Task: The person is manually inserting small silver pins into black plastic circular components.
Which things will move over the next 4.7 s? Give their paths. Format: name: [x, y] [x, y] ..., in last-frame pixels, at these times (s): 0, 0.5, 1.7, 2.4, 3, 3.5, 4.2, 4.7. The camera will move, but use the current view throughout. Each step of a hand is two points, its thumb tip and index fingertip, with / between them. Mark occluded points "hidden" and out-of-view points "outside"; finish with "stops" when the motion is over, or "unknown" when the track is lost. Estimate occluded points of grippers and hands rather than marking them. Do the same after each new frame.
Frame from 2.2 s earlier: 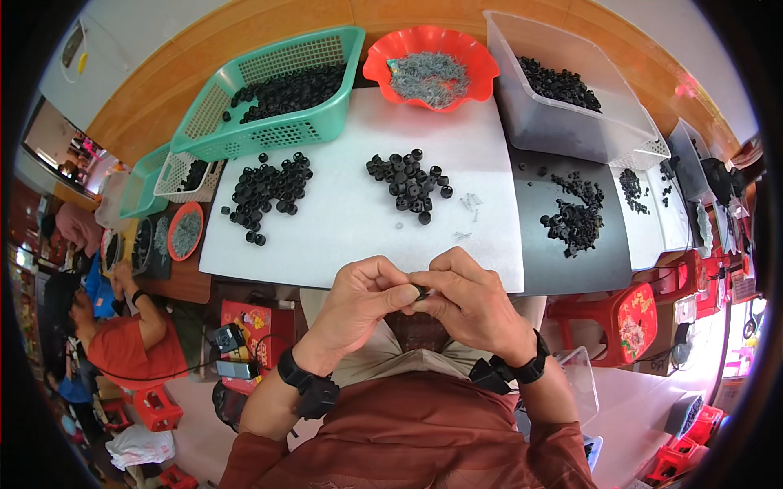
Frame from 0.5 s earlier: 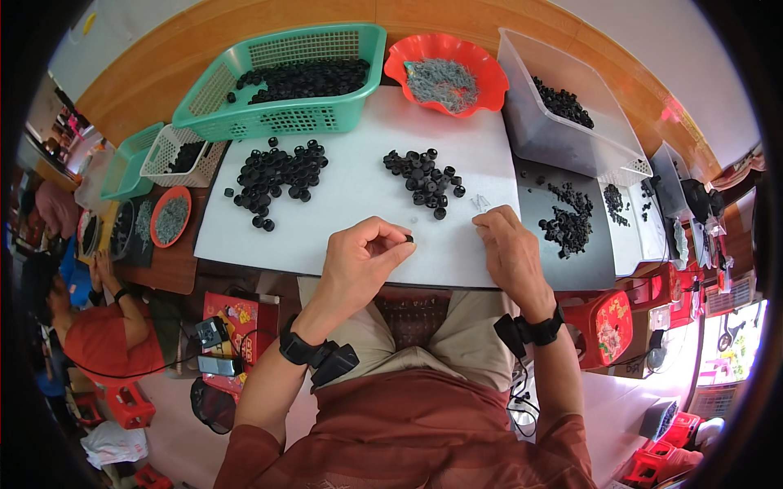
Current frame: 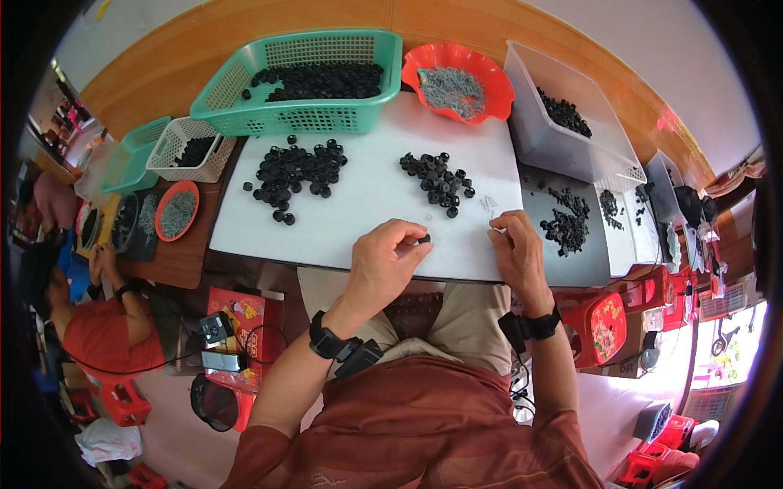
small silver pin: [492, 229] [494, 225] [498, 223] [502, 226] [500, 224] [505, 234] [466, 262] [470, 268]
black plastic round hub: hidden hidden [399, 170] [392, 186] [393, 209] [431, 236] [454, 269] [456, 271]
left hand: [425, 246]/[420, 234] [431, 242]/[424, 229] [399, 178]/[396, 165] [392, 193]/[385, 182] [394, 217]/[389, 205] [428, 245]/[432, 232] [450, 278]/[443, 250] [453, 283]/[445, 250]
right hand: [496, 233]/[497, 226] [502, 231]/[501, 225] [494, 235]/[493, 226] [494, 234]/[493, 226] [490, 232]/[491, 221] [498, 234]/[498, 226] [462, 263]/[460, 254] [468, 271]/[466, 264]

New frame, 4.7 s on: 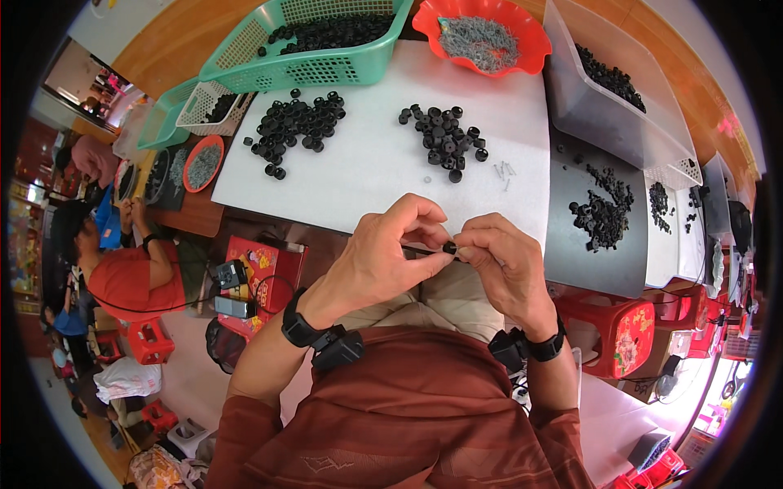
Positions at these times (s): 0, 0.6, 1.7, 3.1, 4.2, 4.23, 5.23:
small silver pin: [455, 247] hidden [451, 247] hidden [471, 231] stops
black plastic round hub: [449, 247] [471, 274] [452, 257] [449, 252] [479, 234] stops
black plastic round cap: [318, 147] [318, 147] [318, 147] [318, 147] [346, 162] [348, 163] [358, 183]
left hand: [443, 260]/[438, 220] [464, 284]/[463, 246] [442, 248]/[452, 238] [434, 240]/[437, 238] [336, 167]/[335, 159] [340, 170]/[340, 161] [355, 191]/[357, 178]
right hand: [464, 249]/[460, 242] [490, 276]/[482, 267] [449, 271]/[448, 240] [441, 255]/[452, 238] [470, 241]/[484, 228] stops

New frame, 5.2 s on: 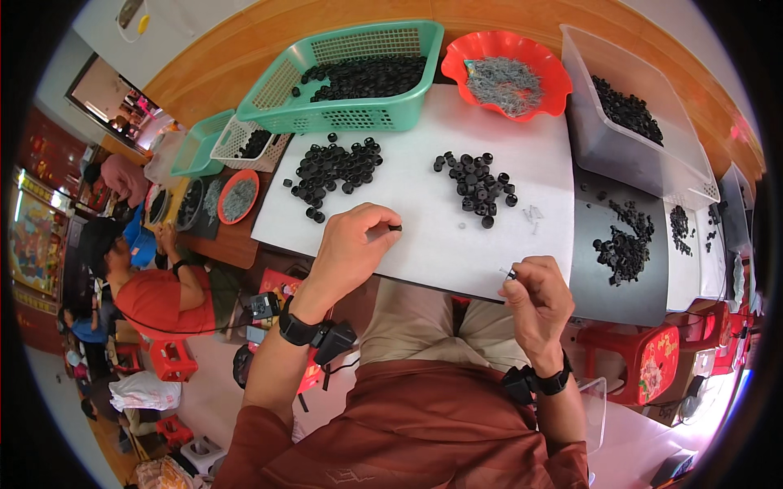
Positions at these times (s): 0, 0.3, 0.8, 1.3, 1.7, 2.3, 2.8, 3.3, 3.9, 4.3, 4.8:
small silver pin: [505, 273] [501, 272] [474, 271] [447, 262] [437, 257] hidden hidden hidden hidden hidden hidden
black plastic round hub: [511, 275] [508, 275] [481, 273] [454, 264] [443, 259] [443, 260] [444, 262] [449, 269] [455, 274] [449, 278] [454, 283]
black plastic round cap: [395, 227] [418, 237] [427, 250] [426, 247] [430, 252] [435, 258] [439, 260] [446, 268] [453, 274] [447, 279] [450, 285]
left hand: [392, 234]/[394, 222] [416, 249]/[419, 230] [417, 252]/[424, 237] [409, 247]/[419, 233] [414, 253]/[424, 237] [422, 257]/[430, 246] [426, 261]/[436, 248] [434, 271]/[444, 257] [442, 278]/[452, 268] [437, 277]/[444, 270] [443, 286]/[452, 275]
right hand: [503, 283]/[514, 270] [498, 284]/[511, 270] [473, 283]/[486, 266] [446, 276]/[459, 258] [436, 269]/[446, 251] [437, 271]/[446, 251] [441, 272]/[448, 253] [450, 276]/[455, 260] [453, 283]/[463, 280] [447, 289]/[461, 281] [455, 290]/[461, 292]

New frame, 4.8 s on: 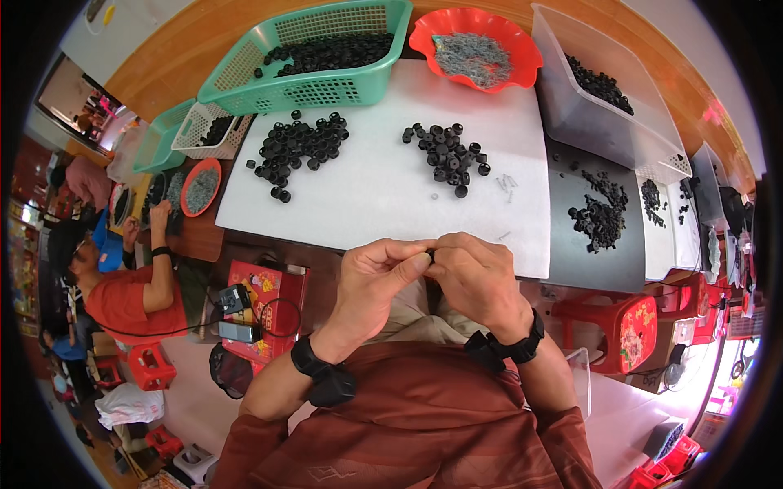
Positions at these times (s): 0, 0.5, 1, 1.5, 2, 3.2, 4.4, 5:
black plastic round hub: [432, 256] [428, 259] [413, 252] [413, 238] [316, 43] hidden hidden hidden
black plastic round cap: [431, 256] [428, 259] [413, 252] [413, 238] [316, 43] hidden hidden hidden
small silver pin: [504, 235] [504, 235] [504, 235] [497, 234] [494, 231] [510, 228] [471, 241] [466, 254]
black plastic round hub: [406, 138] [406, 138] [406, 138] [406, 138] [406, 138] [407, 136] [456, 243] [459, 255]
left hand: [421, 259]/[429, 248] [417, 262]/[418, 249] [409, 259]/[407, 248] [410, 249]/[408, 238] [326, 49]/[315, 45] [407, 147]/[404, 132] [451, 255]/[450, 217] [454, 267]/[453, 229]
right hand: [433, 263]/[441, 264] [424, 270]/[428, 243] [520, 223]/[516, 212] [514, 240]/[505, 234] [508, 236]/[501, 228] [515, 235]/[512, 226] [476, 244]/[477, 236] [476, 258]/[470, 246]

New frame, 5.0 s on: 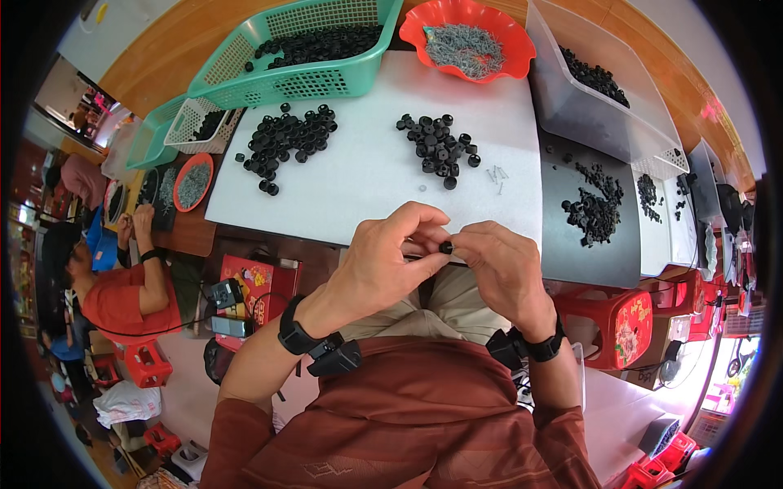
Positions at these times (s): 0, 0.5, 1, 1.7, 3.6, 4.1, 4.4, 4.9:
black plastic round hub: [445, 247] [445, 254] [444, 253] [443, 252] [461, 240] stops
black plastic round cap: [273, 189] [273, 189] [273, 189] [273, 189] [297, 190] [329, 201] [328, 202] [348, 210]
left hand: [442, 259]/[441, 221] [443, 265]/[440, 234] [443, 267]/[438, 239] [431, 249]/[441, 230] [297, 199]/[293, 190] [325, 207]/[328, 193] [326, 209]/[331, 199] [346, 220]/[350, 207]
right hand: [465, 251]/[458, 238] [460, 268]/[447, 243] [449, 270]/[440, 246] [441, 260]/[447, 237] [462, 250]/[467, 231] stops

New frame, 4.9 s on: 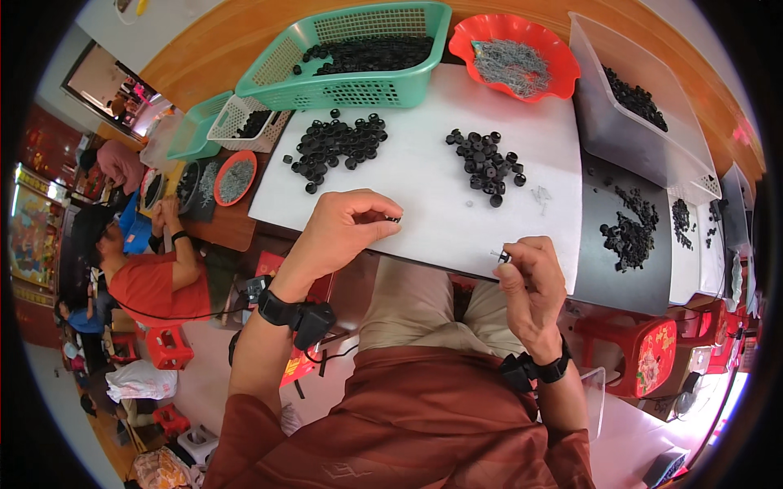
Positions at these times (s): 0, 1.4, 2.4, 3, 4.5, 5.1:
small silver pin: [497, 254] [450, 245] hidden hidden hidden hidden
black plastic round hub: [504, 257] [454, 247] [454, 250] [454, 251] [463, 261] [453, 255]
black plastic round cap: [394, 220] [446, 241] [452, 247] [455, 247] [468, 258] [456, 254]
left hand: [391, 229]/[396, 216] [425, 242]/[437, 229] [433, 247]/[444, 235] [435, 248]/[447, 237] [454, 263]/[464, 250] [444, 257]/[453, 244]
right hand: [499, 266]/[507, 250] [454, 257]/[457, 234] [454, 260]/[459, 241] [462, 260]/[461, 241] [462, 269]/[470, 259] [531, 233]/[539, 222]

